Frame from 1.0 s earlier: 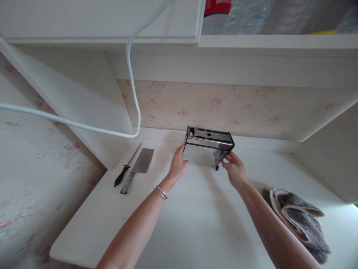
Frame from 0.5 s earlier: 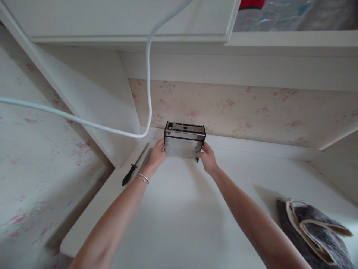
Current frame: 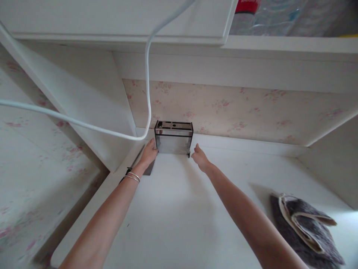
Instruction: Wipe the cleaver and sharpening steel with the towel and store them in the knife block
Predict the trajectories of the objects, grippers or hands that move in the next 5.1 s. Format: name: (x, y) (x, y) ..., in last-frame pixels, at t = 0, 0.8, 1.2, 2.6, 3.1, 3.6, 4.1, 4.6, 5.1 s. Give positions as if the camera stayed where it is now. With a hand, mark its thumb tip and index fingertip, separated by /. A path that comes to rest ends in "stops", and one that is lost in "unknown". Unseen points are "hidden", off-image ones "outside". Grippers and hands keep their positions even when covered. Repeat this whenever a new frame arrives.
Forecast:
gray-brown patterned towel: (305, 228) (274, 213) (262, 208) hidden (167, 179) (167, 175) stops

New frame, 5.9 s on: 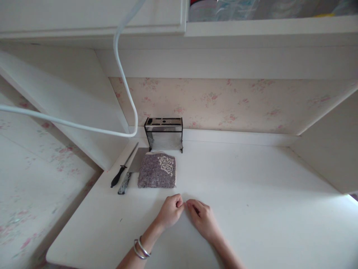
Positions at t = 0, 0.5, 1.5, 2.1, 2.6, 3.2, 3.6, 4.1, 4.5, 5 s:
gray-brown patterned towel: (157, 170) (157, 170) (157, 170) (157, 170) (157, 170) (157, 170) (157, 170) (157, 170) (159, 171) (171, 179)
left hand: (183, 204)/(177, 207) (183, 205)/(177, 208) (181, 208)/(177, 209) (179, 210)/(177, 210) (179, 208)/(176, 209) (179, 208)/(176, 209) (178, 206)/(175, 206) (123, 184)/(122, 182) (128, 180)/(125, 179) (130, 181)/(125, 182)
right hand: (190, 204)/(185, 207) (189, 205)/(185, 207) (189, 204)/(185, 206) (189, 204)/(185, 206) (189, 204)/(185, 206) (189, 204)/(184, 206) (189, 203)/(185, 205) (155, 191)/(150, 184) (153, 189)/(144, 180) (174, 192)/(165, 185)

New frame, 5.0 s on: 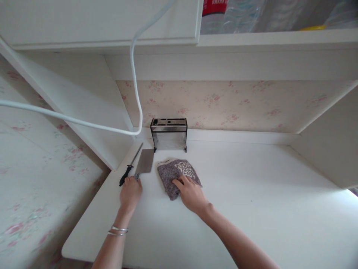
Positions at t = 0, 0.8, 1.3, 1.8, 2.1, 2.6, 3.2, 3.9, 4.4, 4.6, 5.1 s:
gray-brown patterned towel: (178, 176) (181, 179) (193, 184) (206, 185) (230, 185) (250, 196) (200, 195) (203, 206) (219, 201) (222, 196) (228, 187)
cleaver with mottled handle: (143, 166) (143, 184) (155, 191) (164, 189) (176, 188) (194, 192) (193, 199) (208, 173) (198, 214) (203, 217) (205, 218)
left hand: (138, 179)/(133, 181) (140, 208)/(137, 207) (153, 221)/(148, 213) (160, 216)/(159, 215) (170, 213)/(171, 214) (185, 215)/(186, 216) (192, 222)/(185, 220) (196, 229)/(190, 217) (200, 230)/(194, 228) (197, 230)/(193, 228) (193, 232)/(192, 231)
right hand: (181, 188)/(173, 182) (194, 179)/(192, 187) (202, 185)/(197, 180) (209, 182)/(201, 181) (239, 185)/(228, 179) (252, 199)/(242, 188) (214, 205)/(220, 185) (211, 203)/(205, 195) (223, 199)/(218, 192) (225, 190)/(221, 184) (228, 180)/(227, 174)

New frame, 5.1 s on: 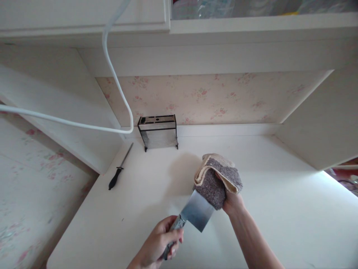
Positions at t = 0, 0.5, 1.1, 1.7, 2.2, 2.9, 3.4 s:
gray-brown patterned towel: (218, 180) (249, 173) (224, 188) (228, 195) (218, 186) (206, 176) (230, 162)
cleaver with mottled handle: (195, 213) (184, 192) (186, 175) (185, 176) (205, 163) (189, 196) (181, 186)
left hand: (184, 229)/(184, 228) (168, 217)/(173, 226) (183, 208)/(179, 197) (182, 206)/(179, 194) (178, 213)/(185, 210) (180, 220)/(184, 209) (174, 218)/(172, 212)
right hand: (217, 174)/(216, 168) (268, 170)/(253, 159) (247, 185)/(223, 174) (226, 189)/(219, 186) unknown

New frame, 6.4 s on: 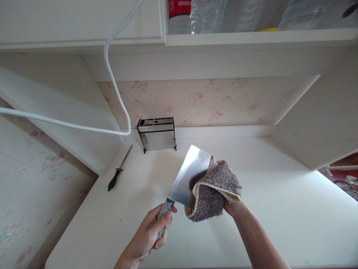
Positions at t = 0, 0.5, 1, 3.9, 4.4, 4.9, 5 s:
gray-brown patterned towel: (214, 190) (226, 176) (246, 182) (230, 203) (237, 223) (239, 226) (236, 226)
cleaver with mottled handle: (185, 183) (185, 196) (181, 185) (187, 183) stops
left hand: (169, 211)/(174, 213) (167, 221)/(172, 222) (165, 206)/(173, 212) (209, 208)/(203, 195) (220, 266)/(243, 239) (220, 241)/(209, 221) (225, 245)/(209, 219)
right hand: (220, 185)/(215, 181) (226, 168)/(225, 164) (259, 174)/(246, 170) (253, 201)/(227, 191) unknown

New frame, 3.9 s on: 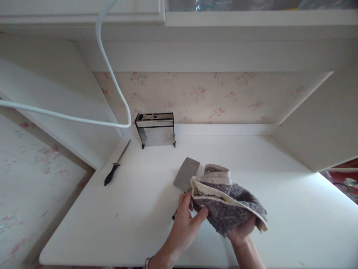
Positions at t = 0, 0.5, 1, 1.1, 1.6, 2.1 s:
gray-brown patterned towel: (227, 203) (234, 225) (235, 226) (233, 226) (217, 222) (212, 217)
left hand: (205, 207)/(200, 194) (215, 268)/(239, 242) (215, 240)/(205, 219) (220, 245)/(205, 217) (200, 218)/(198, 205) (192, 220)/(203, 234)

